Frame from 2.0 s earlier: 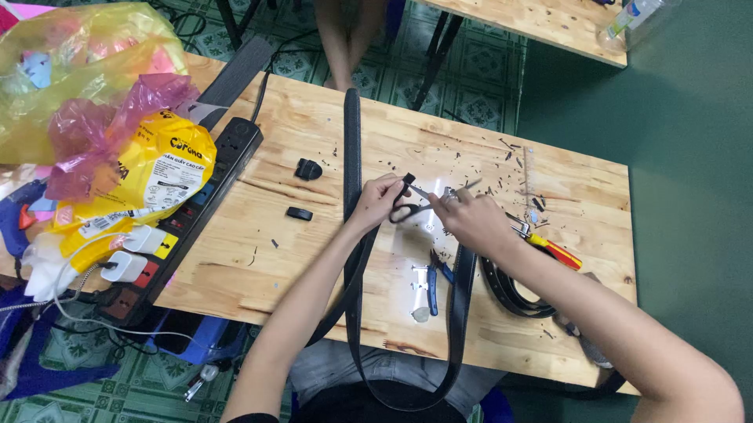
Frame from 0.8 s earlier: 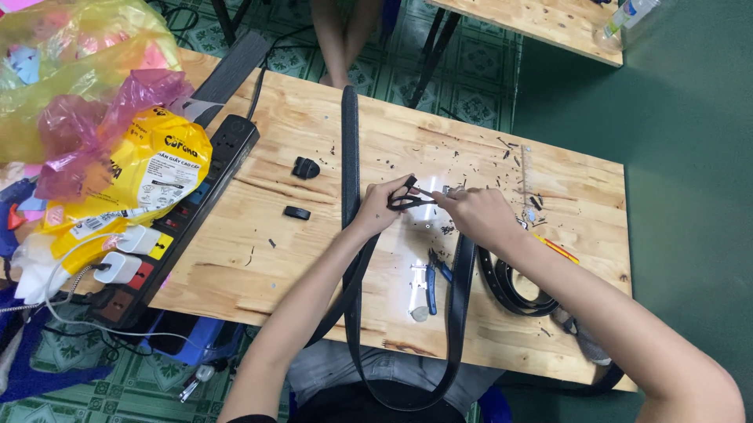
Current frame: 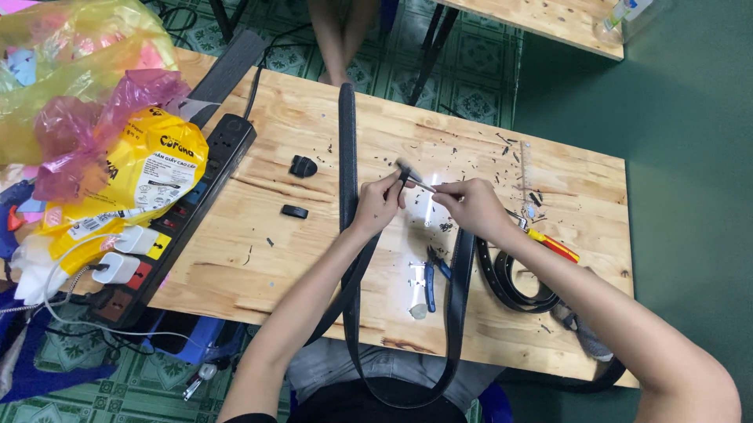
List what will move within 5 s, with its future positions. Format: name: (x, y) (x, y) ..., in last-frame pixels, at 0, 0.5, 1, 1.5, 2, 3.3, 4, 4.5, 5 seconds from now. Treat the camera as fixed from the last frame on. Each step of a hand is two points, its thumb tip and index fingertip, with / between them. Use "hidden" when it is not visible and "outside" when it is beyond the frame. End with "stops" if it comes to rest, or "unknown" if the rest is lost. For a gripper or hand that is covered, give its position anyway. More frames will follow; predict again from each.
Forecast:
right hand: (437, 196)/(432, 186) (438, 196)/(433, 189) (436, 202)/(430, 193) (435, 200)/(430, 194) (437, 201)/(430, 192) (438, 199)/(431, 190) (438, 199)/(433, 203) (439, 199)/(431, 191) (455, 195)/(434, 187)

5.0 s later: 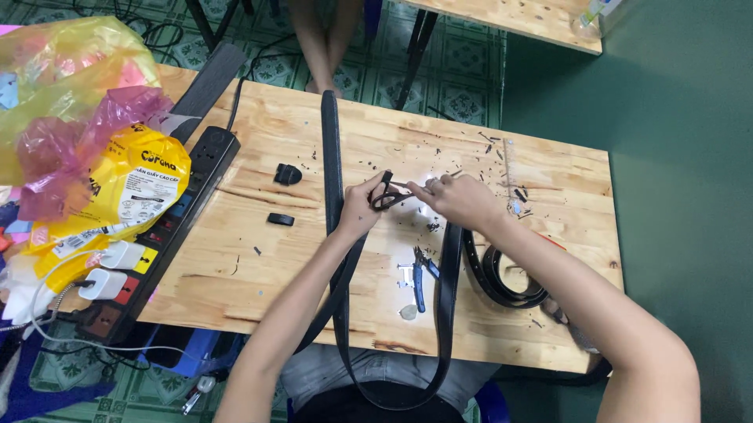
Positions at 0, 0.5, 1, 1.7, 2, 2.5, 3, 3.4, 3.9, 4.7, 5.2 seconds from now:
black-handled scissors: (412, 194) (429, 190) (451, 198) (446, 205) (447, 203) (450, 204) (443, 206) (434, 211) (431, 209) (450, 204) (450, 204)
left hand: (384, 184)/(392, 170) (380, 178)/(392, 169) (386, 178)/(391, 175) (395, 190)/(398, 180) (396, 199)/(400, 176) (399, 214)/(396, 178) (386, 178)/(393, 190) (386, 193)/(393, 178) (400, 210)/(396, 184) (397, 206)/(402, 188) (400, 199)/(406, 190)
right hand: (438, 195)/(417, 188) (435, 203)/(423, 196) (444, 207)/(439, 197) (437, 214)/(435, 201) (438, 213)/(437, 200) (438, 212)/(438, 198) (436, 218)/(449, 194) (432, 219)/(445, 195) (430, 219)/(441, 196) (472, 194)/(473, 183) outside

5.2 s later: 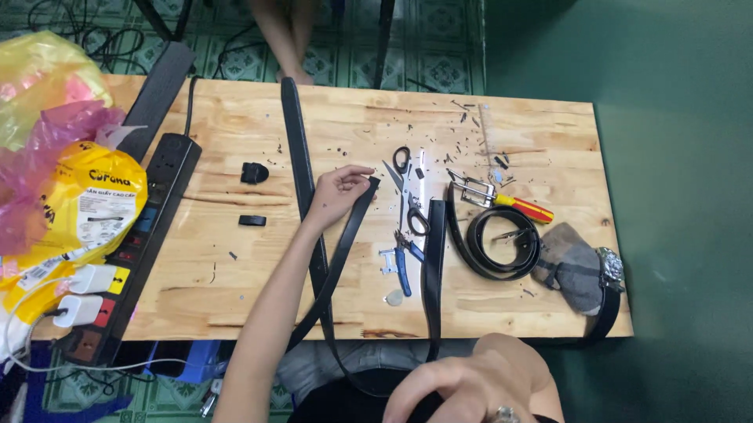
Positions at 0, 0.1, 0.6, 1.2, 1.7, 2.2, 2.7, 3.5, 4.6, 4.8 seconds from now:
black-handled scissors: (406, 193) (406, 193) (406, 193) (406, 193) (406, 193) (406, 193) (406, 193) (404, 188) (385, 195) (385, 197)
black leather belt strap: (335, 266) (335, 263) (334, 269) (343, 266) (342, 270) (344, 265) (344, 270) (319, 262) stops
left hand: (368, 183)/(374, 172) (369, 182)/(374, 172) (371, 186)/(371, 167) (384, 199)/(382, 184) (386, 202)/(386, 193) (389, 196)/(389, 187) (393, 205)/(393, 195) (349, 162)/(353, 160) stops
right hand: outside outside (399, 205)/(394, 199) (389, 191)/(385, 186) (392, 195)/(390, 195) (400, 191)/(398, 192) (397, 199)/(400, 201) (403, 193)/(415, 194) (384, 203)/(385, 194) (385, 203)/(386, 194)

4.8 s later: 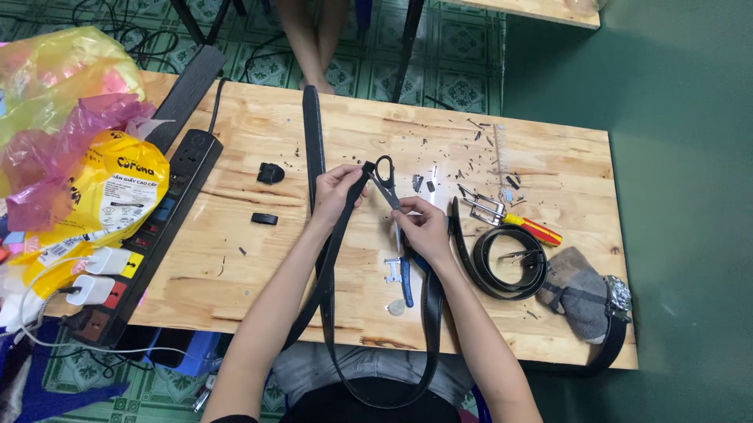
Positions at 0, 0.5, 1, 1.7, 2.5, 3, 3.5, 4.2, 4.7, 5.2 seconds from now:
black-handled scissors: (395, 204) (399, 203) (392, 198) (382, 194) (366, 182) (378, 193) (386, 188) (384, 185) (374, 188) (377, 190)
left hand: (362, 171)/(367, 169) (365, 173)/(368, 172) (364, 176)/(372, 168) (362, 180)/(368, 189) (359, 176)/(367, 168) (355, 179)/(367, 161) (357, 179)/(366, 162) (354, 176)/(359, 157) (356, 175)/(365, 158) (357, 179)/(367, 162)
right hand: (394, 212)/(396, 204) (397, 212)/(396, 202) (400, 209)/(396, 200) (395, 210)/(388, 196) (386, 186)/(382, 188) (398, 196)/(385, 191) (389, 196)/(387, 190) (386, 191)/(385, 186) (390, 200)/(384, 196) (393, 193)/(388, 192)

